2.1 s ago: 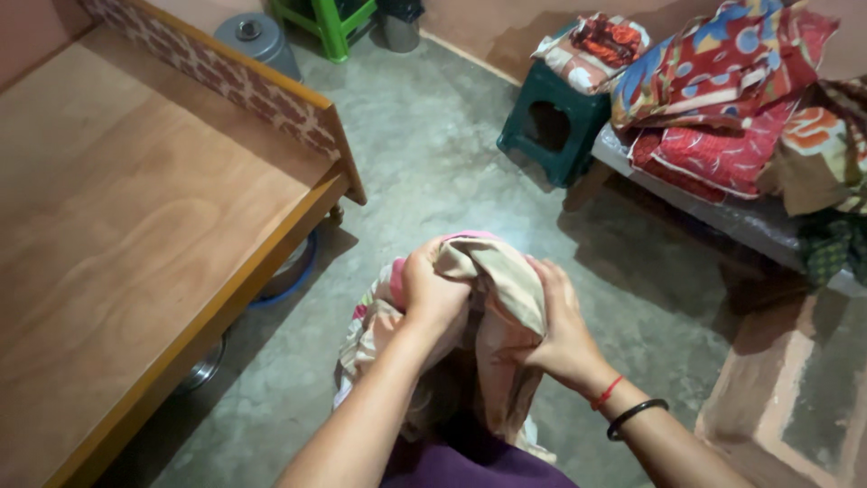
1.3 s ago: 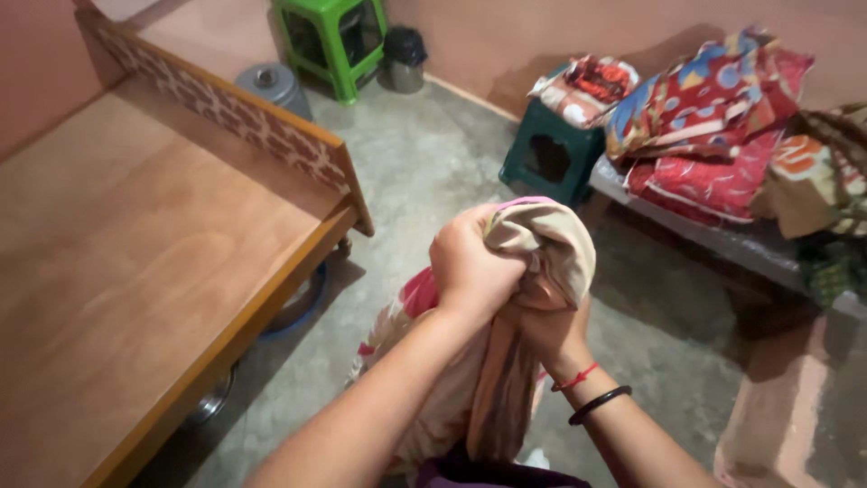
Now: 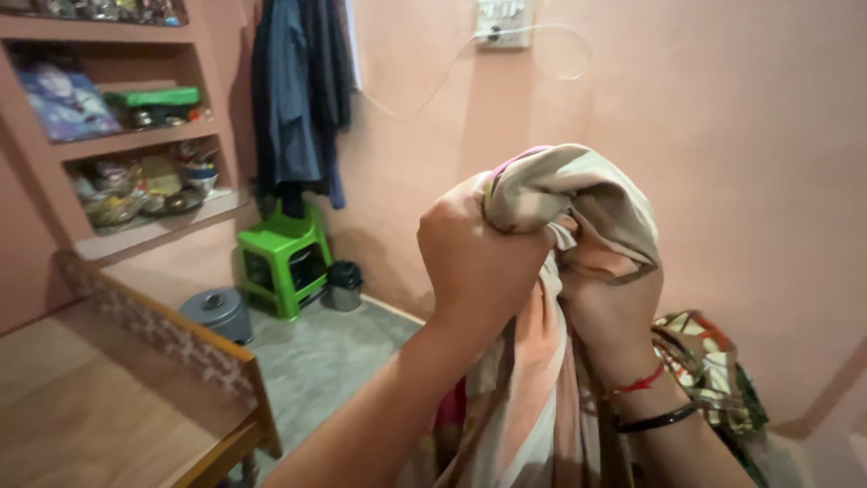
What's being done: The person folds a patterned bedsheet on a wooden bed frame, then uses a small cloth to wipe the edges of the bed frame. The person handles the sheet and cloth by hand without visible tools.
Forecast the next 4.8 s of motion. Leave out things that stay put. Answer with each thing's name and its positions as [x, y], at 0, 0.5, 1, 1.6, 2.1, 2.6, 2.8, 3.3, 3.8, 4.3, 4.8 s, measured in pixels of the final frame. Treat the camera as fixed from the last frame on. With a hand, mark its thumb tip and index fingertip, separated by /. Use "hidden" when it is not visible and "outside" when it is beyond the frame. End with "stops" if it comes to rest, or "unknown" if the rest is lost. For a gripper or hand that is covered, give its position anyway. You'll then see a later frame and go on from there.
striped pink, green and beige bedsheet: [542, 325] [558, 250] [559, 288] [566, 347] [560, 384] [568, 375] [587, 345] [673, 212] [698, 206] [648, 264] [612, 295]
left hand: [550, 213]/[534, 179] [570, 144]/[562, 119] [567, 209]/[564, 193] [581, 298]/[566, 255] [545, 361]/[541, 312] [555, 345]/[545, 331] [573, 303]/[561, 295] [649, 189]/[642, 174] [687, 180]/[679, 166] [637, 224]/[626, 213] [613, 257]/[595, 231]
right hand: [567, 246]/[563, 193] [580, 184]/[585, 144] [583, 239]/[593, 219] [599, 278]/[606, 271] [595, 313]/[594, 311] [605, 308]/[603, 307] [620, 284]/[623, 272] [727, 96]/[727, 89] [748, 108]/[741, 107] [682, 191]/[676, 195] [651, 242]/[661, 239]

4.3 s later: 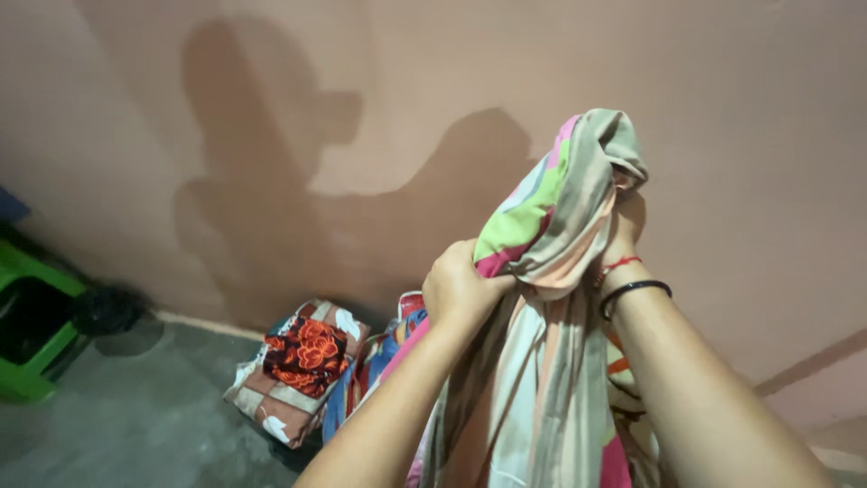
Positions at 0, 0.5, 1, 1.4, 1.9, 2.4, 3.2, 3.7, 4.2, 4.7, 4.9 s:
striped pink, green and beige bedsheet: [542, 319] [496, 344] [490, 377] [477, 366] stops
small blue floral cloth: hidden [695, 383] [695, 383] [695, 383] [695, 383] [695, 383] [695, 383] [712, 361] [727, 368] [737, 347] [732, 343]
left hand: [514, 281]/[493, 252] [488, 299]/[456, 249] [471, 347]/[442, 291] [507, 431]/[493, 378] [559, 423]/[550, 384] [651, 388]/[643, 367] [716, 370]/[708, 355] [716, 378]/[711, 362] [714, 369]/[706, 373] [689, 365]/[684, 368] [670, 373]/[660, 370]
right hand: [590, 171]/[579, 173] [546, 255]/[561, 240] [554, 316]/[564, 315] [600, 389]/[604, 391] [673, 409]/[667, 400] [723, 392]/[710, 373] [711, 382]/[700, 364] [693, 387]/[696, 376] [724, 391]/[723, 388] [778, 345]/[785, 344] [780, 341]/[789, 343]

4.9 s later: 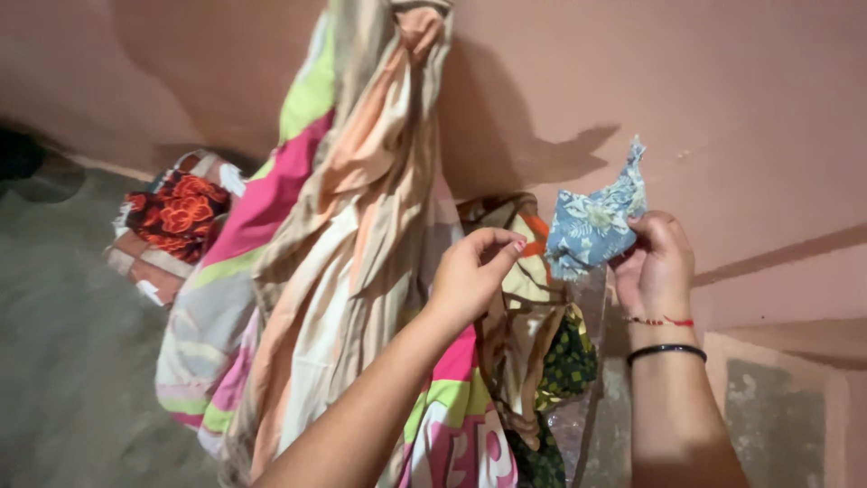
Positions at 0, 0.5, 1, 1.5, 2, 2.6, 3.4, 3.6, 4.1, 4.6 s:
small blue floral cloth: [595, 222] [435, 250] [113, 364] outside outside outside outside outside outside outside
left hand: [517, 247]/[515, 246] [415, 286]/[380, 217] [81, 390]/[74, 352] outside outside outside unknown
right hand: [640, 221]/[646, 222] [478, 226]/[466, 200] [164, 320]/[158, 298] outside outside outside outside outside outside outside

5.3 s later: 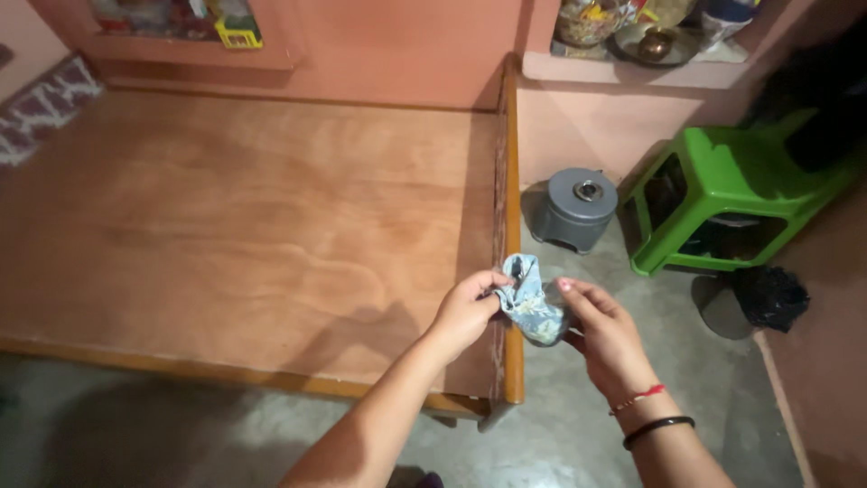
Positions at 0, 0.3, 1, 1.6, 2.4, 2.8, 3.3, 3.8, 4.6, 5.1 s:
small blue floral cloth: [531, 301] [525, 296] [519, 320] [526, 309] [535, 337] [536, 373] [516, 396] [505, 416] [525, 385] [526, 343]
left hand: [502, 299]/[515, 284] [525, 305]/[532, 298] [497, 313]/[499, 317] [496, 325]/[501, 330] [488, 334]/[491, 343] [488, 331]/[491, 341] [483, 346]/[482, 357] [479, 360]/[481, 372] [481, 343]/[483, 354] [492, 325]/[495, 336]
right hand: [569, 288]/[558, 288] [550, 292]/[534, 296] [515, 349]/[527, 343] [511, 332]/[544, 315] [529, 348]/[531, 351] [542, 365]/[530, 359] [534, 379]/[525, 370] [528, 400]/[517, 385] [522, 367]/[508, 358] [528, 340]/[515, 339]

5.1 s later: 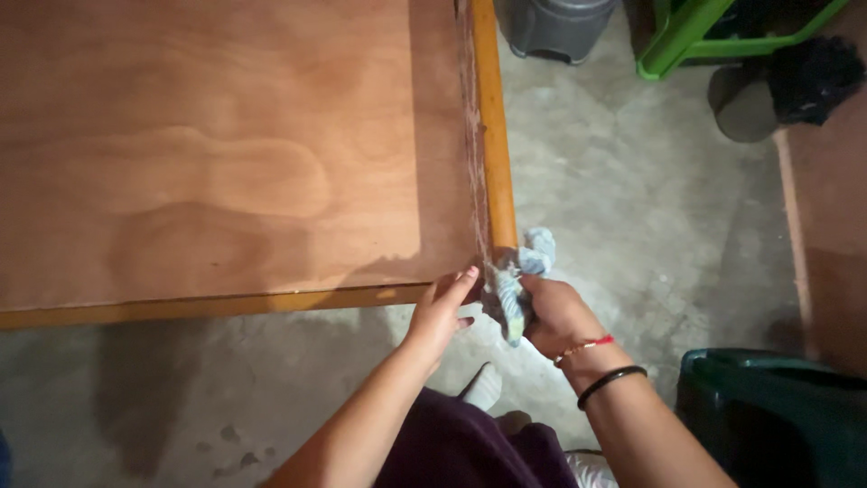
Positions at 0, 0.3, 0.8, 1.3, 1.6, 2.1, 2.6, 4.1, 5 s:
small blue floral cloth: [520, 282] [540, 258] [518, 204] [512, 134] [506, 96] [492, 42] [492, 11] outside outside
left hand: [469, 272]/[475, 273] [490, 271]/[493, 267] [492, 245]/[495, 238] [488, 184]/[486, 180] [490, 145]/[477, 143] [477, 127]/[464, 97] [488, 99]/[488, 105] outside/[492, 3] outside
right hand: [523, 278]/[503, 275] [543, 276]/[572, 246] [493, 257]/[520, 194] [492, 181]/[519, 114] [494, 138]/[514, 79] [482, 84]/[506, 23] [480, 51]/outside outside outside

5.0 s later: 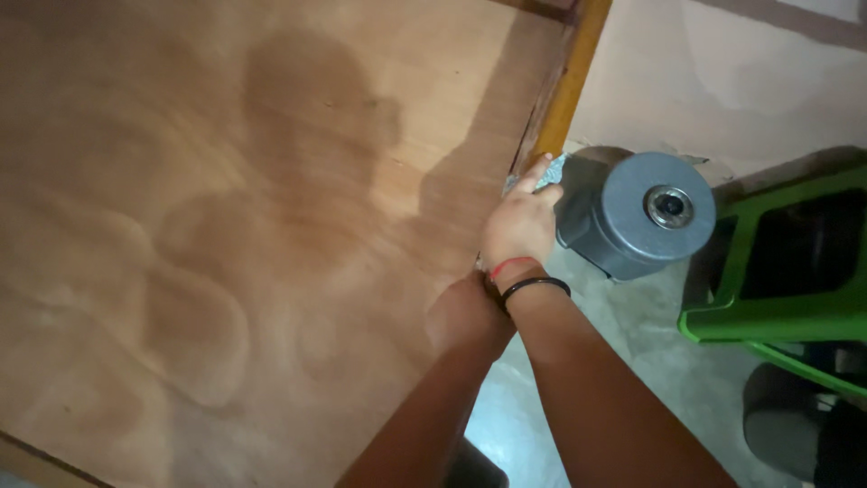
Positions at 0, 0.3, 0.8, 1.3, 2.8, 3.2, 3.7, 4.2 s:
small blue floral cloth: [545, 175] [538, 157] [539, 144] [562, 133] [575, 38] [568, 19] [573, 8] outside
left hand: [521, 293]/[493, 290] [509, 291]/[487, 285] [510, 274]/[489, 269] [519, 281]/[499, 265] [521, 189]/[508, 168] [505, 190]/[492, 171] [501, 195]/[482, 169] [529, 133]/[492, 87]
right hand: [515, 209]/[558, 156] [509, 193]/[553, 137] [507, 178]/[557, 123] [521, 166]/[586, 119] [539, 70]/[586, 18] [539, 44]/outside [534, 42]/outside [526, 31]/outside

